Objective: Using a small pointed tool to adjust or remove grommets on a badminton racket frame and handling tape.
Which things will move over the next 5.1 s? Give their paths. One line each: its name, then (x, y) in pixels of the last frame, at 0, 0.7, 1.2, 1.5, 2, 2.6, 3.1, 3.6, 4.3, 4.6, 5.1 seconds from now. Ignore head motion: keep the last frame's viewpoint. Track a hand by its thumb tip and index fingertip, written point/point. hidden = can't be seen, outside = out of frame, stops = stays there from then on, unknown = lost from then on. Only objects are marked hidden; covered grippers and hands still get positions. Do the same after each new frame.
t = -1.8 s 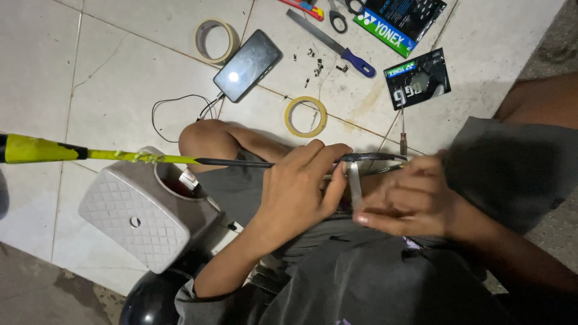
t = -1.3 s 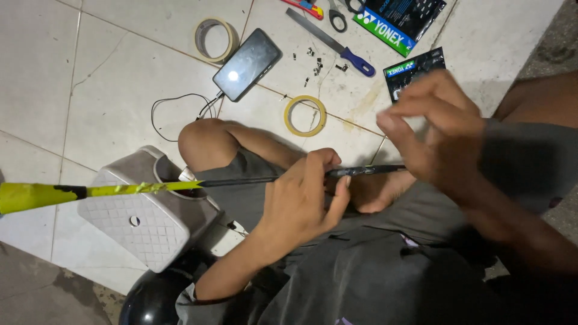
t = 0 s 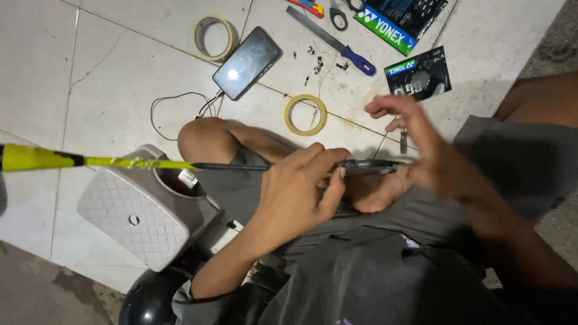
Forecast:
black and neon yellow badminton racket: (242, 167) (244, 166) (247, 175) (250, 173) (260, 155) (276, 176) (271, 167) (275, 148) (276, 153) (275, 153) (285, 169)
strip of clear tape: (359, 167) (365, 185) (360, 159) (362, 175) (370, 168) hidden hidden hidden (378, 179) (378, 173) hidden
left hand: (337, 172)/(345, 155) (339, 174)/(347, 157) (341, 183)/(344, 145) (346, 183)/(359, 167) (356, 178)/(368, 161) (370, 188)/(367, 130) (376, 193)/(378, 179) (369, 179)/(374, 164) (367, 172)/(368, 137) (368, 171)/(365, 140) (376, 184)/(369, 166)
right hand: (405, 183)/(377, 103) (371, 206)/(380, 201) (354, 131)/(356, 135) (352, 167)/(356, 173) (383, 167)/(396, 120) (391, 151)/(396, 148) (367, 173)/(357, 169) (412, 177)/(428, 113) (408, 183)/(410, 178) (364, 194)/(377, 184) (391, 186)/(404, 180)

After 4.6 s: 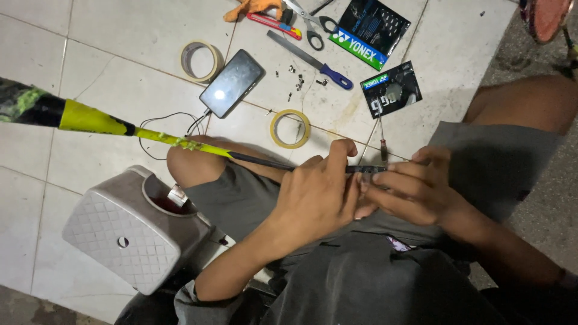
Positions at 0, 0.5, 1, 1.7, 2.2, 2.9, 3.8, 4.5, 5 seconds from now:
black and neon yellow badminton racket: (266, 163) (276, 177) (275, 179) (271, 153) (267, 147) (272, 168) (264, 171) (263, 152) (262, 168)
left hand: (353, 174)/(347, 146) (361, 185)/(353, 168) (359, 193)/(362, 167) (360, 185)/(360, 164) (344, 191)/(354, 141) (351, 216)/(363, 145) (351, 225)/(353, 196) (346, 174)/(345, 178) (358, 180)/(341, 183)
right hand: (353, 199)/(364, 188) (377, 188)/(387, 180) (370, 181)/(349, 181) (374, 164)/(380, 144) (358, 192)/(355, 184) (368, 154)/(369, 152) (361, 169)/(352, 175) (363, 177)/(362, 165) (359, 186)/(355, 182)

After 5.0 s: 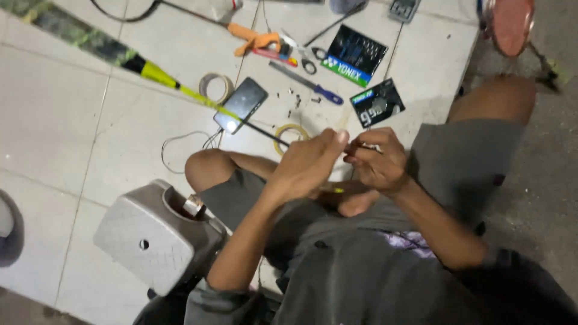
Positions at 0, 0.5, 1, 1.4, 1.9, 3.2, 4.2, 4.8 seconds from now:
black and neon yellow badminton racket: (271, 136) (273, 157) (259, 182) (246, 197) (235, 136) (246, 65) (240, 83) (208, 80)
left hand: (345, 135)/(336, 155) (346, 171)/(338, 141) (342, 177)/(342, 171) (321, 198)/(319, 198) (295, 145)/(303, 133) (304, 79)/(342, 93) (232, 86)/(240, 87) (216, 61)/(213, 56)
right hand: (350, 156)/(347, 156) (348, 141)/(353, 154) (366, 148)/(356, 164) (379, 165)/(362, 184) (358, 92)/(354, 107) (304, 76)/(296, 51) (352, 37)/(350, 31) (377, 156)/(391, 156)

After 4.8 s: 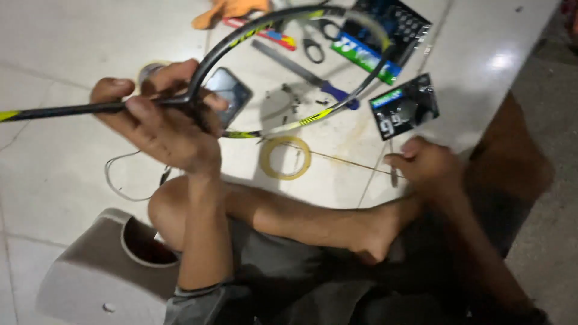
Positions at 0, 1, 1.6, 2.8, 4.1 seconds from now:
black and neon yellow badminton racket: (135, 106) (177, 119) (219, 122) (271, 191) (236, 138)
small thin screwdriver: (394, 168) (402, 150) (410, 143) (391, 153) (373, 140)
left hand: (137, 107)/(128, 93) (192, 114)/(196, 99) (258, 111)/(251, 94) (313, 168)/(292, 165) (275, 118)/(265, 112)
right hand: (391, 162)/(408, 161) (402, 163)/(399, 155) (417, 162)/(410, 153) (384, 156)/(379, 146) (378, 155)/(374, 146)

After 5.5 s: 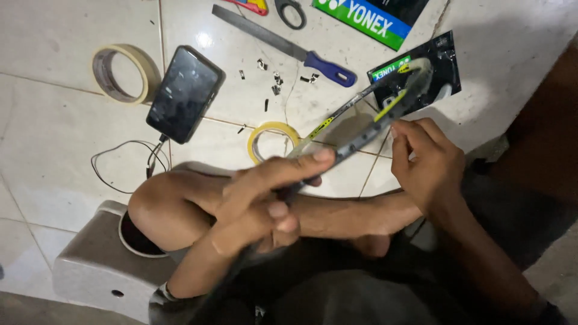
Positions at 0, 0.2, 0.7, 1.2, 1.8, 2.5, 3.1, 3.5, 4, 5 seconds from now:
black and neon yellow badminton racket: (262, 230) (287, 254) (323, 286) (335, 287) (226, 196) (149, 81) (158, 97) (200, 176) (208, 189) (303, 254)
small thin screwdriver: (390, 126) (383, 123) (384, 136) (384, 140) (392, 126) (394, 128) (397, 123) (390, 133) (393, 127) (394, 133)
left hand: (292, 219)/(278, 211) (307, 241)/(343, 182) (344, 290)/(372, 235) (364, 297)/(380, 252) (240, 180)/(260, 148) (160, 87)/(152, 71) (174, 99)/(168, 90) (235, 163)/(214, 158) (237, 181)/(225, 183) (318, 267)/(342, 213)
right hand: (401, 136)/(394, 125) (399, 145)/(392, 128) (392, 155)/(393, 143) (397, 158)/(389, 144) (401, 136)/(396, 131) (406, 138)/(401, 132) (411, 137)/(406, 129) (404, 146)/(397, 135) (405, 141)/(398, 129) (404, 150)/(404, 137)

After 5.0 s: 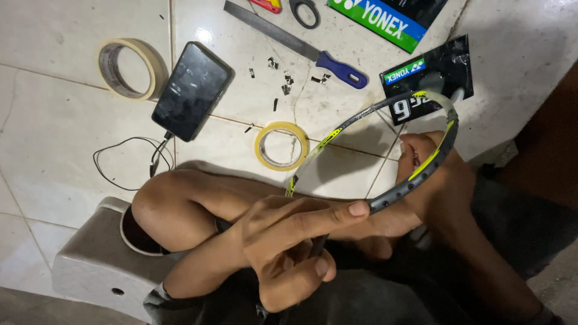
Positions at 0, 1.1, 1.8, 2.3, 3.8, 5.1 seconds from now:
black and neon yellow badminton racket: (312, 253) (204, 148) (166, 95) (20, 170) (4, 175) (132, 186)
small thin screwdriver: (396, 135) (399, 134) (398, 137) (395, 135) (359, 94) (343, 129)
left hand: (326, 266)/(351, 212) (234, 135)/(219, 140) (179, 95)/(177, 87) (7, 178)/(7, 162) outside (165, 174)/(164, 176)
right hand: (406, 152)/(406, 140) (410, 151)/(405, 139) (411, 152)/(403, 142) (407, 152)/(406, 140) (374, 108)/(367, 100) (350, 141)/(346, 128)

